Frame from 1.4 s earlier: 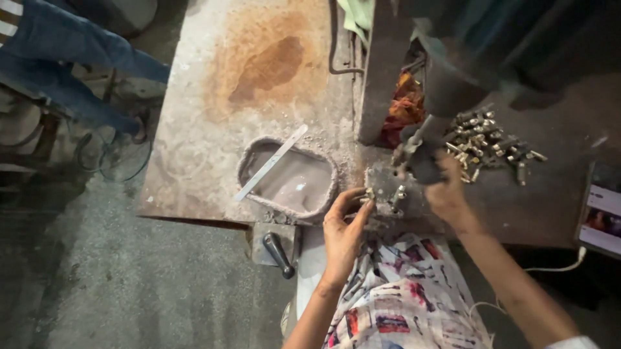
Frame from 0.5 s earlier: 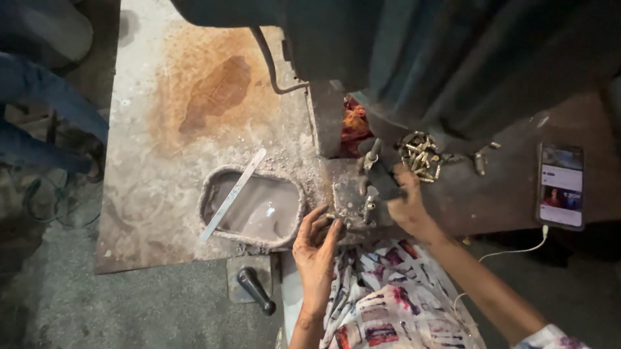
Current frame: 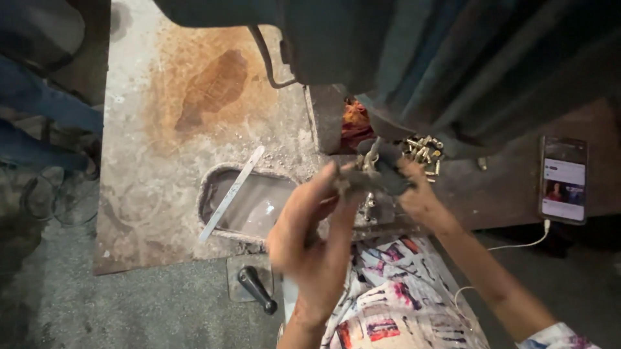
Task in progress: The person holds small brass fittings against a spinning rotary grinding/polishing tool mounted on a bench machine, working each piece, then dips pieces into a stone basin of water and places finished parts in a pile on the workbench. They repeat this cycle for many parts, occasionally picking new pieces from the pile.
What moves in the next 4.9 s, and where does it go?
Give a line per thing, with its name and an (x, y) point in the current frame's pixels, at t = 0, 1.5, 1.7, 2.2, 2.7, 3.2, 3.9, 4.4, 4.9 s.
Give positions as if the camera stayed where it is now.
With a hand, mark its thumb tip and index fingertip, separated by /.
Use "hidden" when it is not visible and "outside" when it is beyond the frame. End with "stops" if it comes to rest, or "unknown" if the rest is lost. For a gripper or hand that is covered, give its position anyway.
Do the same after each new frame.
black holder block: (387, 172) (379, 168) (367, 175) (373, 182) (367, 163) (382, 161) (372, 151) (384, 163) (392, 176)
brass valve fitting: (343, 182) (368, 147) (358, 151) (355, 151) (351, 150) (362, 155) (351, 147) (377, 141) (379, 159)
small brass pin: hidden hidden hidden hidden hidden hidden hidden (269, 246) (272, 215)
left hand: (348, 198)/(333, 170) (371, 169)/(364, 146) (369, 202)/(371, 187) (443, 159)/(446, 145) (431, 195)/(427, 180) (371, 229)/(383, 208) (436, 191)/(442, 178) (288, 246)/(282, 235) (280, 242)/(284, 235)
right hand: (379, 177)/(371, 164) (384, 186)/(387, 163) (381, 190)/(386, 169) (381, 194)/(382, 167) (383, 174)/(376, 151) (384, 167)/(370, 155) (400, 159)/(378, 136) (390, 184)/(390, 161) (390, 195)/(381, 173)

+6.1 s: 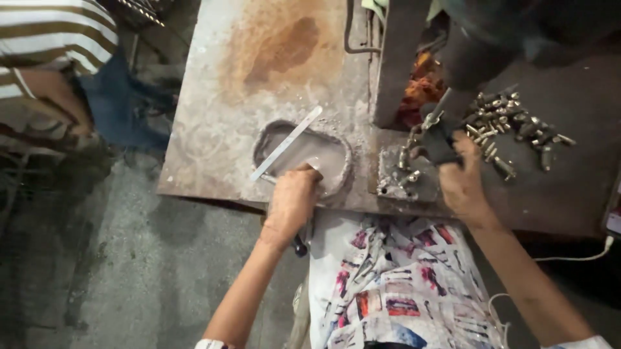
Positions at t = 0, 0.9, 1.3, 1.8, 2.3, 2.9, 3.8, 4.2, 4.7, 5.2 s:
black holder block: (438, 142) (439, 154) (431, 154) (429, 149) (431, 150) (426, 163) (425, 171) (431, 151) (424, 151) (437, 125)
brass valve fitting: (430, 121) (432, 132) (422, 134) (422, 129) (421, 129) (412, 151) hidden hidden hidden hidden
brass valve fitting: (410, 177) (410, 177) (410, 177) (401, 178) (391, 178) (400, 172) (412, 165) (423, 129) (420, 123) (416, 116)
left hand: (314, 183)/(320, 178) (380, 203)/(378, 194) (399, 201)/(397, 193) (407, 160)/(402, 155) (388, 188)/(379, 167) (397, 163)/(405, 146) (412, 178)/(410, 156) (420, 149)/(415, 129) (492, 189)/(496, 177) (404, 201)/(421, 178)
right hand: (438, 170)/(446, 138) (441, 180)/(450, 153) (437, 183)/(448, 156) (436, 176)/(445, 149) (434, 177)/(446, 149) (443, 194)/(441, 168) (434, 192)/(429, 163) (436, 175)/(449, 149) (438, 168)/(425, 137) (444, 143)/(434, 122)

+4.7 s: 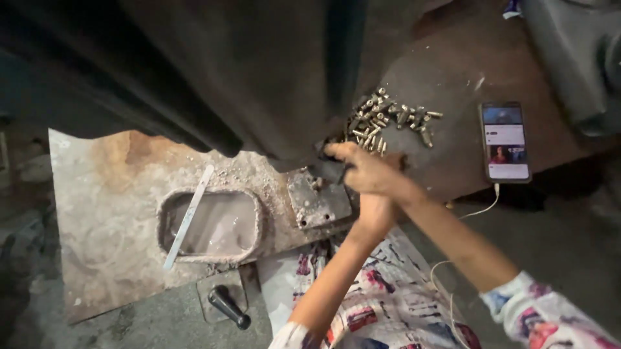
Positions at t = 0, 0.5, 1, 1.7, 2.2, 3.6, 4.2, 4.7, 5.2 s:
black holder block: (331, 164) (326, 141) (325, 151) (331, 167) (325, 173) (338, 163) (338, 171) (346, 170) (394, 116)
brass valve fitting: (313, 143) (302, 141) (305, 150) (320, 149) (311, 154) (322, 147) (322, 157) (329, 162) hidden
brass valve fitting: hidden (317, 201) (327, 193) (327, 193) (327, 193) (298, 200) (292, 215) (300, 194) (308, 176)
small brass pin: hidden hidden hidden (234, 226) (270, 228) hidden hidden hidden hidden
left hand: (398, 176)/(397, 165) (323, 223)/(328, 197) (384, 195)/(388, 179) (239, 246)/(242, 239) (264, 243)/(269, 234) (304, 205)/(299, 189) (295, 222)/(285, 202) (299, 201)/(302, 183) (298, 212)/(291, 197)
right hand: (349, 174)/(326, 151) (338, 156)/(323, 139) (351, 158)/(327, 135) (335, 182)/(319, 166) (330, 189)/(316, 159) (346, 178)/(344, 151) (352, 192)/(348, 163) (363, 192)/(354, 176) (400, 139)/(386, 128)

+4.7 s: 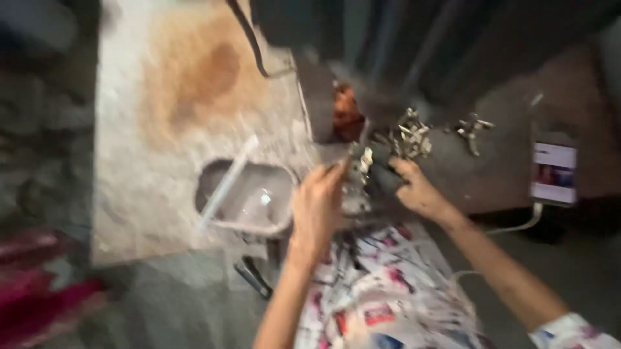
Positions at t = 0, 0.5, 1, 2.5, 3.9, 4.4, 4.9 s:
black holder block: (382, 172) (444, 124) (376, 167) (363, 153) (383, 170) (383, 159) (376, 158)
brass valve fitting: (346, 185) (353, 169) (359, 154) (347, 148) (368, 153) (370, 143) (363, 144)
small brass pin: hidden hidden hidden hidden (296, 227) (360, 213) hidden
left hand: (341, 192)/(349, 175) (338, 203)/(334, 188) (361, 173)/(352, 151) (405, 178)/(405, 172) (287, 235)/(291, 227) (355, 227)/(351, 219) (360, 183)/(355, 174)
right hand: (396, 196)/(389, 179) (446, 148)/(433, 135) (387, 183)/(382, 157) (378, 164)/(368, 138) (384, 182)/(379, 164) (389, 183)/(391, 163) (385, 182)/(385, 171)

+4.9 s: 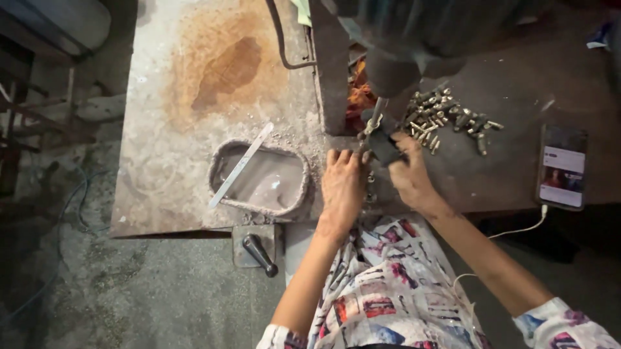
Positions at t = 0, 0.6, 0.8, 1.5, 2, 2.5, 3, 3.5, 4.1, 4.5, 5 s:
black holder block: (382, 143) (379, 149) (380, 148) (409, 194) (368, 171) (378, 147) (377, 151) (365, 146) (375, 130) stops
brass valve fitting: (351, 183) (338, 182) (338, 173) (341, 183) (343, 190) (364, 130) (369, 128) (349, 130) (355, 128) (356, 118) (357, 121)
left hand: (365, 164)/(361, 155) (341, 192)/(331, 176) (341, 180)/(329, 159) (345, 159)/(344, 142) (344, 192)/(342, 181) (367, 141)/(350, 119) (359, 155)/(342, 133) (482, 138)/(467, 134) (361, 197)/(373, 178) (390, 176)/(391, 160) (411, 211)/(418, 200)
right hand: (390, 168)/(390, 156) (386, 168)/(386, 146) (380, 159)/(368, 142) (435, 191)/(414, 175) (397, 181)/(381, 177) (375, 154)/(368, 139) (384, 170)/(391, 153) (379, 166)/(379, 137) (381, 131)/(365, 119) (384, 136)/(367, 120) (395, 143)/(385, 114)

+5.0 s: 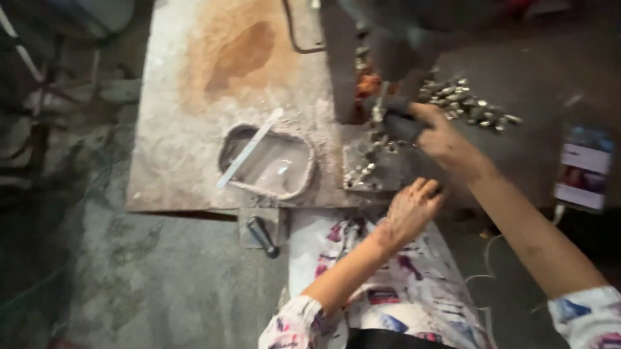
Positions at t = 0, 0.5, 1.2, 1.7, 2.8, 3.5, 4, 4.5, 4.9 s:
black holder block: (398, 121) (409, 137) (411, 142) (403, 138) (400, 139) (406, 156) (456, 146) (391, 166) (397, 144)
brass valve fitting: (377, 112) (398, 118) (400, 122) (392, 119) (390, 120) (392, 146) hidden hidden hidden
brass valve fitting: (367, 172) (367, 172) (367, 172) (367, 172) (359, 173) hidden hidden (376, 162) (389, 121)
small brass pin: hidden (290, 168) (325, 186) (367, 184) hidden hidden hidden hidden hidden
left hand: (425, 208)/(434, 197) (282, 187)/(293, 175) (315, 193)/(320, 188) (364, 199)/(361, 187) (359, 181)/(352, 162) (362, 154)/(372, 132) (355, 165)/(355, 148) (379, 169)/(375, 148) (381, 126)/(364, 100)
right hand: (415, 138)/(407, 107) (406, 149)/(406, 135) (404, 160)/(402, 144) (407, 162)/(413, 139) (399, 154)/(391, 143) (411, 172)/(403, 156) (470, 141)/(465, 123) (405, 183)/(392, 162) (401, 156)/(399, 138)

